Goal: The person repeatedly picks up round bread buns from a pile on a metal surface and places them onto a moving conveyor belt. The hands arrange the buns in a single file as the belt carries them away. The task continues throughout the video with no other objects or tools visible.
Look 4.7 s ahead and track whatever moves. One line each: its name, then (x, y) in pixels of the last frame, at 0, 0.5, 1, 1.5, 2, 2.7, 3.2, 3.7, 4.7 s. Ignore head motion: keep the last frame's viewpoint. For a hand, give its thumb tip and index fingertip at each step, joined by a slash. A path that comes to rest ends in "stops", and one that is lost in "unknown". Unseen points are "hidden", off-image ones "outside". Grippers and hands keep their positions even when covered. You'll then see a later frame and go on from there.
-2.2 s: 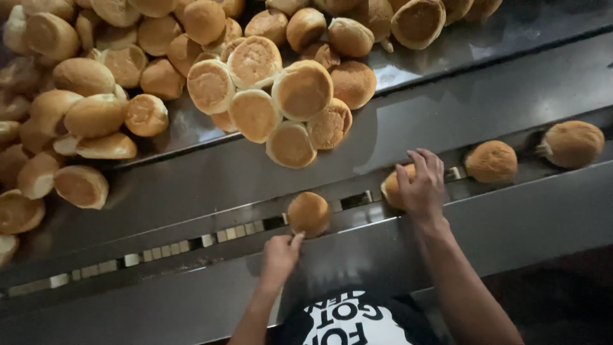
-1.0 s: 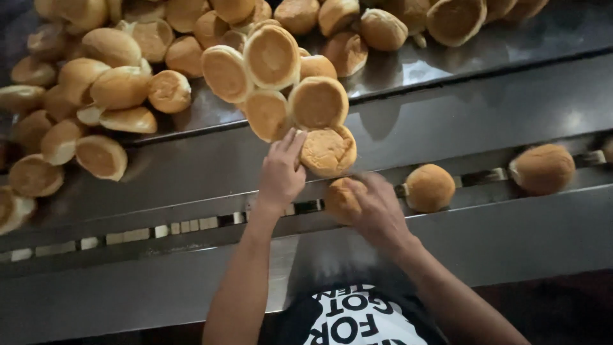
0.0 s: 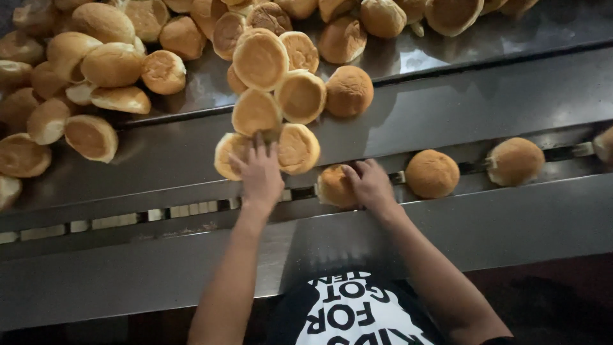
golden bread bun: (337, 186) (485, 173) (485, 173) (485, 173) (485, 173) (485, 173) hidden hidden hidden
golden bread bun: (296, 149) (310, 172) (353, 188) (545, 172) (545, 172) (545, 172) (545, 172) (545, 172) hidden
golden bread bun: (233, 156) (255, 174) (265, 175) (259, 172) (253, 170) (262, 207) (285, 224) (347, 206) (335, 185)
golden bread bun: (257, 113) (286, 136) (274, 140) (272, 136) (247, 125) (286, 164) (305, 175) (321, 144) (410, 174)
golden bread bun: (300, 96) (329, 114) (318, 124) (313, 133) (373, 168) (412, 173) (449, 171) stops
golden bread bun: (261, 59) (284, 87) (280, 91) (294, 96) (287, 120) (341, 185) (373, 190) (413, 178) (503, 160)
left hand: (270, 175)/(274, 144) (281, 176)/(292, 156) (261, 172)/(272, 155) (270, 159)/(273, 134) (242, 141)/(240, 125) (263, 179)/(283, 158) (284, 195)/(296, 177) (325, 170)/(332, 153) (329, 199)/(321, 189)
right hand: (342, 167)/(353, 166) (330, 179)/(322, 159) (370, 159)/(377, 161) (327, 146)/(323, 132) (389, 155)/(388, 162) (384, 173)/(370, 168) (369, 196)/(363, 182) (414, 176)/(424, 160) (417, 161)/(429, 145)

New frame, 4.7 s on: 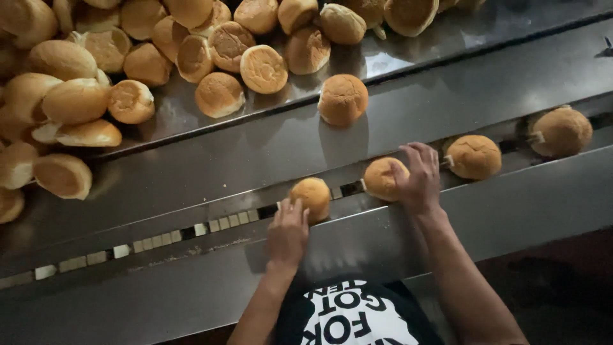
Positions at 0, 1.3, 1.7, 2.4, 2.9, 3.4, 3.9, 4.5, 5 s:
golden bread bun: (309, 199) (472, 121) (472, 121) hidden hidden hidden hidden hidden hidden
golden bread bun: (343, 100) (327, 194) (442, 156) (442, 156) (442, 156) (442, 156) (442, 156) hidden hidden
golden bread bun: (263, 69) (273, 194) (277, 191) (418, 234) (418, 234) (418, 234) (418, 234) (418, 234) hidden
golden bread bun: (220, 94) (220, 94) (220, 94) (285, 138) (298, 197) (270, 215) (313, 205) stops
golden bread bun: (307, 50) (307, 50) (307, 50) (330, 52) (357, 171) (338, 211) (352, 223) stops
golden bread bun: hidden hidden hidden (310, 79) (323, 116) (323, 116) (323, 139) (315, 216) (241, 223)
cluster of three buns: hidden hidden hidden (251, 77) (256, 120) (256, 120) (257, 119) (248, 114) (125, 229)
left hand: (308, 211)/(300, 202) (268, 194)/(275, 205) (300, 220)/(297, 199) (281, 111)/(259, 85) (297, 216)/(289, 186) (255, 234)/(246, 217) (251, 168)/(252, 122) (252, 139)/(241, 128) (175, 257)/(153, 249)
right hand: (392, 164)/(401, 148) (319, 214)/(317, 183) (345, 152)/(353, 125) (316, 76)/(315, 51) (380, 164)/(382, 142) (354, 187)/(356, 174) (316, 164)/(315, 131) (315, 245)/(311, 207) (243, 251)/(229, 222)

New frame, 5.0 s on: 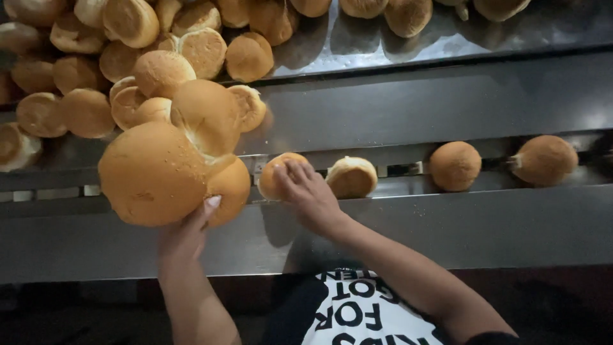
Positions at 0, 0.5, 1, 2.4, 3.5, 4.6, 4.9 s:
golden bread bun: (351, 177) (420, 172) (484, 167) hidden hidden hidden hidden
cluster of three buns: (179, 158) (297, 174) (371, 189) (310, 220) hidden hidden hidden
golden bread bun: (246, 107) (246, 107) (246, 107) (246, 107) (233, 108) (322, 176) (349, 174)
golden bread bun: (188, 126) (188, 126) (188, 126) (188, 126) (188, 126) (193, 122) (238, 167)
golden bread bun: hidden hidden hidden hidden (144, 123) (143, 125) (202, 137)
left hand: (227, 191)/(203, 182) (317, 222)/(306, 186) (379, 235)/(378, 211) (295, 269)/(313, 249) (262, 139)/(244, 108) (192, 144)/(176, 127) (219, 184)/(212, 169)
right hand: (283, 202)/(277, 171) (437, 188)/(435, 163) (464, 193)/(470, 165) (354, 217)/(357, 163) (373, 183)/(400, 158) (332, 178)/(344, 163) (411, 158)/(421, 141)

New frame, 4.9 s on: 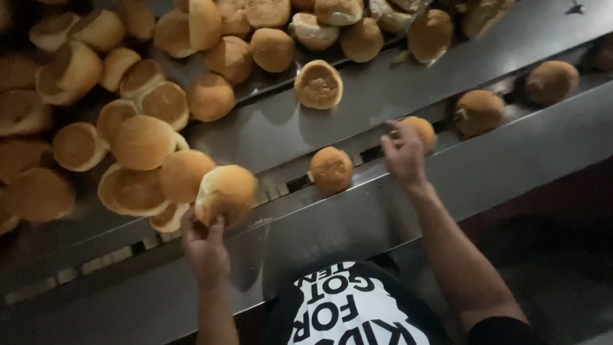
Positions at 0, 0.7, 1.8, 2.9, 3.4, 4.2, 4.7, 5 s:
golden bread bun: (226, 196) (333, 165) hidden hidden hidden hidden hidden hidden
golden bread bun: (187, 175) (187, 175) (297, 172) (328, 165) hidden hidden hidden hidden
golden bread bun: hidden (246, 191) (319, 201) (437, 127) (338, 165) hidden hidden hidden
golden bread bun: hidden (137, 186) (137, 186) (137, 186) (120, 192) (268, 215) (305, 178) (324, 171)
golden bread bun: hidden hidden hidden (103, 176) (103, 176) (215, 222) (205, 212) (279, 220)
golden bread bun: hidden hidden (170, 206) (170, 206) (164, 197) (165, 219) (188, 212) (156, 218)
left hand: (216, 216)/(204, 203) (253, 201)/(221, 190) (307, 226)/(303, 196) (306, 203)/(312, 174) (192, 210)/(159, 199) (246, 227)/(240, 215) (227, 223)/(200, 205) (284, 229)/(268, 205)
right hand: (381, 139)/(385, 122) (334, 165)/(346, 142) (318, 205)/(323, 178) (459, 126)/(461, 124) (341, 173)/(346, 144) (269, 214)/(269, 183) (309, 171)/(323, 153) (302, 221)/(294, 193)

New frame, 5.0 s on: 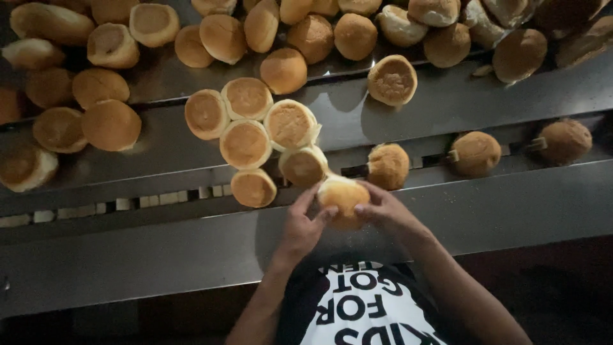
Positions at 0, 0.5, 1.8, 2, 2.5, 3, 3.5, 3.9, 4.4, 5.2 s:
golden bread bun: (343, 201) (381, 172) hidden hidden hidden hidden hidden hidden hidden hidden
golden bread bun: (304, 167) (304, 167) (488, 95) outside outside hidden hidden hidden hidden hidden
golden bread bun: (253, 188) (267, 187) (509, 136) (509, 136) (509, 136) (509, 136) (509, 136) (509, 136) (509, 136) hidden
cluster of four buns: (249, 122) (249, 122) (298, 98) (331, 95) (417, 31) (388, 4) (373, 45) (546, 82) hidden (364, 177)
golden bread bun: (392, 80) (392, 80) (392, 80) (392, 80) (392, 80) (392, 80) (366, 160) (401, 162) (448, 159) hidden
left hand: (339, 212)/(326, 186) (275, 198)/(263, 174) (305, 133)/(294, 109) (305, 123)/(301, 103) (277, 70)/(271, 46) (245, 81)/(245, 54) (233, 122)/(240, 98) (285, 134)/(297, 122) (270, 135)/(289, 121) (325, 188)/(333, 187)
right hand: (355, 209)/(349, 181) (391, 175)/(398, 156) (440, 126)/(457, 97) (528, 138)/(552, 120) (530, 140)/(568, 119) (459, 94)/(482, 73) (378, 168)/(370, 150) (387, 182)/(406, 141) (398, 204)/(388, 162) (377, 195)/(381, 150)

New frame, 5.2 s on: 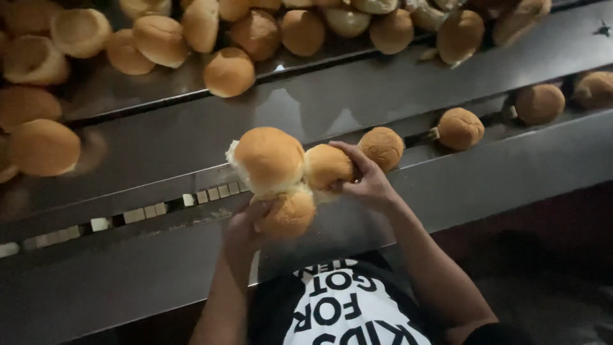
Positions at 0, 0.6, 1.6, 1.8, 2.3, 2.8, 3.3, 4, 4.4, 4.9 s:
cluster of four buns: (287, 177) (267, 197) (252, 182) (273, 176) (421, 82) (421, 82) (421, 82) hidden hidden hidden
golden bread bun: (229, 72) (229, 72) (229, 72) (229, 72) (231, 66) (246, 171) (236, 181) (329, 114) stops
golden bread bun: hidden hidden (257, 35) (257, 35) (257, 35) (245, 130) (217, 139) (217, 139) (221, 152) (212, 191)
golden bread bun: (391, 31) (391, 31) (391, 31) (391, 31) (391, 31) (391, 31) (365, 44) (384, 116) (400, 96) (400, 96)
golden bread bun: hidden hidden outside outside outside outside outside outside outside (359, 69)
left hand: (278, 189)/(286, 187) (260, 220)/(268, 208) (256, 186)/(250, 173) (265, 186)/(263, 175) (256, 91)/(235, 56) (258, 207)/(253, 181) (246, 211)/(243, 188) (283, 165)/(276, 143) (235, 164)/(222, 146) (234, 201)/(216, 179)
right hand: (335, 189)/(334, 144) (350, 175)/(349, 136) (343, 175)/(362, 152) (360, 161)/(385, 142) (383, 166)/(392, 144) (375, 125)/(384, 101) (363, 64)/(377, 42) (379, 130)/(385, 107) (354, 43)/(351, 17) (371, 88)/(369, 96)

